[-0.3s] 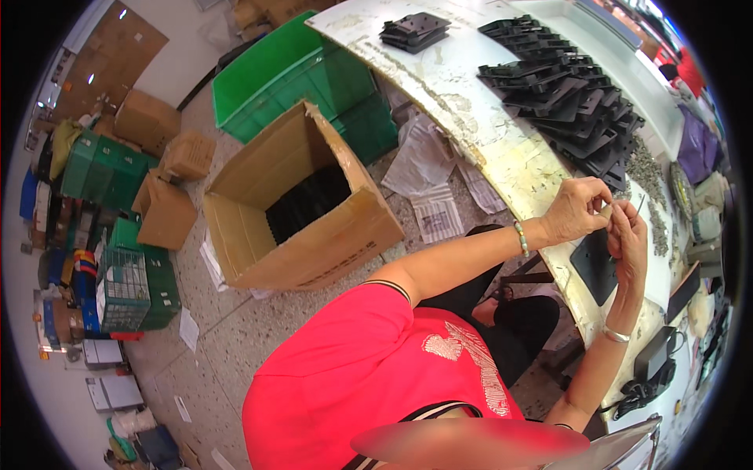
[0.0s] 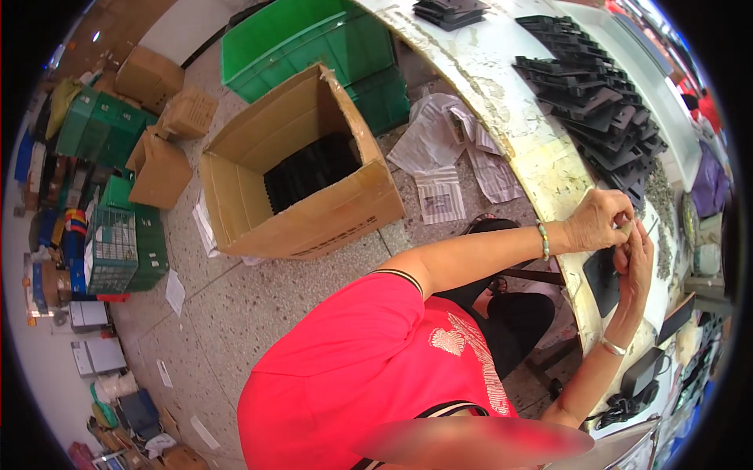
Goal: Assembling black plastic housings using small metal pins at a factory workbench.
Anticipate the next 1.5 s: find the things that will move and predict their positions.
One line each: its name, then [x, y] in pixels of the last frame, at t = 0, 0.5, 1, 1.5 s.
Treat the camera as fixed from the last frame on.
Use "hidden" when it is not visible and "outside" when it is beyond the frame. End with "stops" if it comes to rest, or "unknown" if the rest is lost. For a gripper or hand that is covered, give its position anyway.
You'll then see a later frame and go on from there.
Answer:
thin metal tool with green handle: [634, 226] [626, 249] [616, 272] [612, 273]

